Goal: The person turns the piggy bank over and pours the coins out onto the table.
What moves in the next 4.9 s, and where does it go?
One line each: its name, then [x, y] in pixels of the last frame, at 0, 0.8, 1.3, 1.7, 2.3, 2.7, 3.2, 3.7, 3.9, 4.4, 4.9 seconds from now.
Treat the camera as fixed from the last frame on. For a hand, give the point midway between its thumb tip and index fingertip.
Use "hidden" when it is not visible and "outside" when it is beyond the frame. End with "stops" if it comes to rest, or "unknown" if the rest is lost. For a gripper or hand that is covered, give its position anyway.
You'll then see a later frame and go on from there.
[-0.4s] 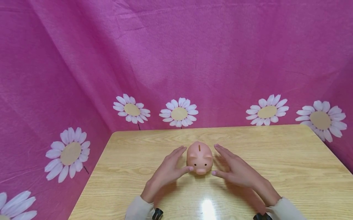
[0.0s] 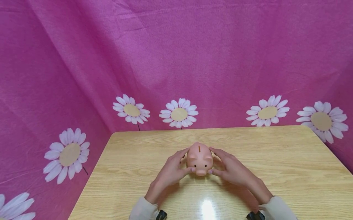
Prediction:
pink piggy bank: [200, 159] [200, 155] [202, 142] [204, 139] [205, 140] [204, 138] [204, 139] [206, 140] [206, 144] [205, 146] [203, 145]
left hand: [195, 155] [194, 151] [195, 138] [197, 136] [199, 138] [198, 137] [197, 136] [199, 138] [201, 139] [200, 138] [196, 137]
right hand: [210, 156] [209, 153] [211, 140] [214, 135] [215, 135] [215, 135] [213, 138] [215, 135] [216, 134] [215, 135] [212, 138]

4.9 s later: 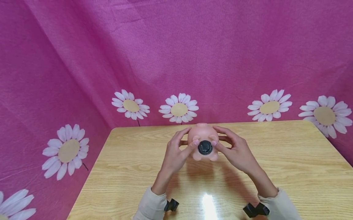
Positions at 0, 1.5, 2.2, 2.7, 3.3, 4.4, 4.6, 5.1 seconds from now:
black round stopper: [205, 147] [213, 142] [208, 139] [208, 139] [208, 141] [208, 142] [208, 143] [212, 147]
left hand: [196, 133] [203, 140] [197, 137] [197, 137] [197, 139] [197, 139] [198, 140] [202, 144]
right hand: [213, 134] [216, 130] [212, 137] [213, 138] [212, 139] [216, 136] [215, 140] [213, 146]

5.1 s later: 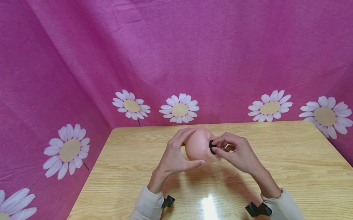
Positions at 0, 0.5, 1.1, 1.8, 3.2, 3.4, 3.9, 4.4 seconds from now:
black round stopper: [212, 147] [213, 147] [213, 148] [213, 148] [240, 147] [248, 149] [266, 155] [272, 159]
right hand: [213, 146] [214, 147] [214, 147] [215, 148] [240, 147] [248, 149] [265, 154] [271, 158]

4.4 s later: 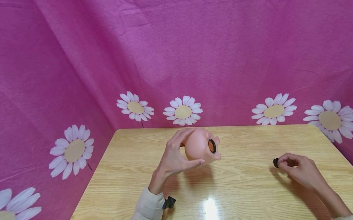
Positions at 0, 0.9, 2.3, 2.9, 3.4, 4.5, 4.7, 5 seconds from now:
pink piggy bank: [202, 145] [202, 146] [205, 144] [210, 141] stops
black round stopper: [276, 163] [273, 172] stops
right hand: [275, 162] [265, 159] [216, 143] [218, 144] [219, 144] [222, 139] [224, 135] [223, 135]

